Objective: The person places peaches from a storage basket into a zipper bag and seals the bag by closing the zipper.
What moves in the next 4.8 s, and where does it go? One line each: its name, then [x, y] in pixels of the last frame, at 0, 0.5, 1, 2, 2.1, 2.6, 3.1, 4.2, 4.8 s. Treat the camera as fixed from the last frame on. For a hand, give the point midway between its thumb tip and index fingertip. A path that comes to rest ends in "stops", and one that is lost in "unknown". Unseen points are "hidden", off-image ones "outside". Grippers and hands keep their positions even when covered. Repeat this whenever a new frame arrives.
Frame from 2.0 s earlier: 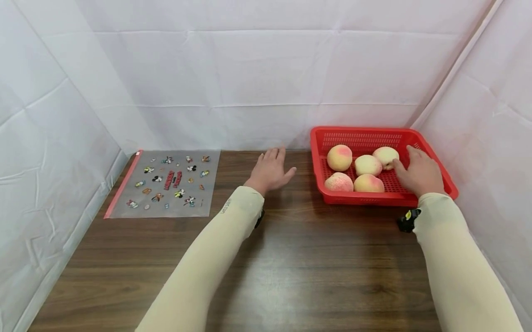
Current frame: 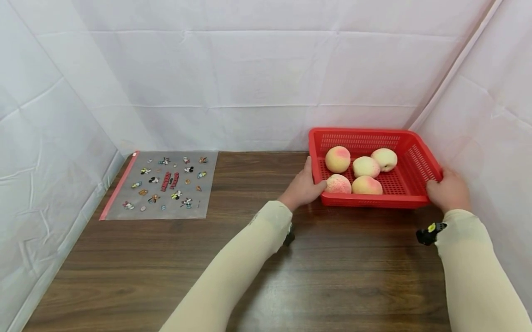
red plastic basket: [376, 167] [375, 167] [375, 167] [362, 166] [362, 167] [350, 166] [340, 165] stops
left hand: [310, 168] [311, 167] [309, 168] [297, 170] [296, 170] [286, 170] [277, 170] stops
right hand: [421, 174] [423, 174] [425, 173] [413, 172] [413, 172] [403, 171] [395, 170] stops

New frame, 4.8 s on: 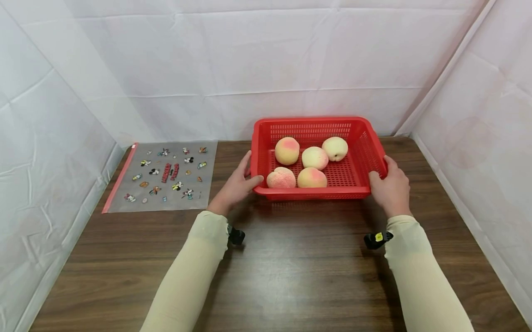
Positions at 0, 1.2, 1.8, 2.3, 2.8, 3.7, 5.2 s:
left hand: [254, 163] [254, 162] [250, 160] [224, 158] [203, 161] [188, 170] [186, 192]

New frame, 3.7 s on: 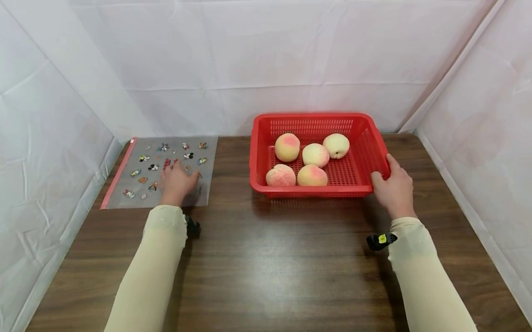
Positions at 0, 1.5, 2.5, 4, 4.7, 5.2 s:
clear zipper bag with cartoon prints: [165, 171] [167, 176] [168, 179] [177, 180] stops
left hand: [187, 166] [186, 189] [183, 189] [178, 191] [175, 192] [179, 177]

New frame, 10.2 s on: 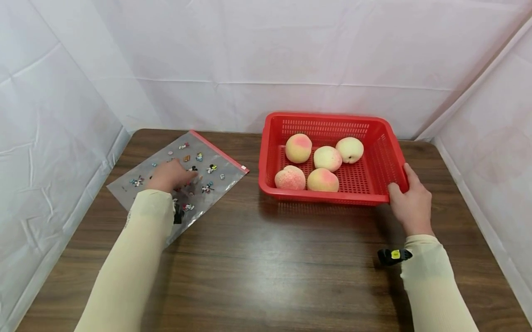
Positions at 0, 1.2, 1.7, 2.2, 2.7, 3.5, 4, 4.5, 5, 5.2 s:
clear zipper bag with cartoon prints: [180, 183] [180, 178] [180, 175] [181, 174] [182, 173] [182, 172] [183, 170] [186, 170] stops

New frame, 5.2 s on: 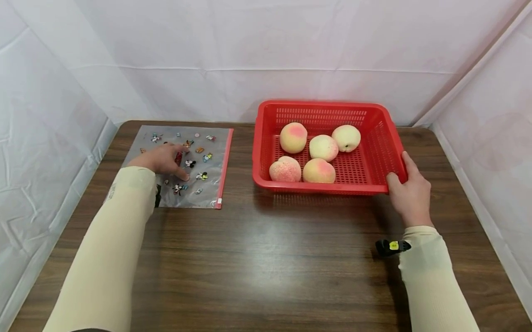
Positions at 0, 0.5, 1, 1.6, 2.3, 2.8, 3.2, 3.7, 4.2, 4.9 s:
left hand: [188, 163] [194, 158] [210, 164] [215, 165] [218, 163] [225, 167] [225, 168] [223, 167] stops

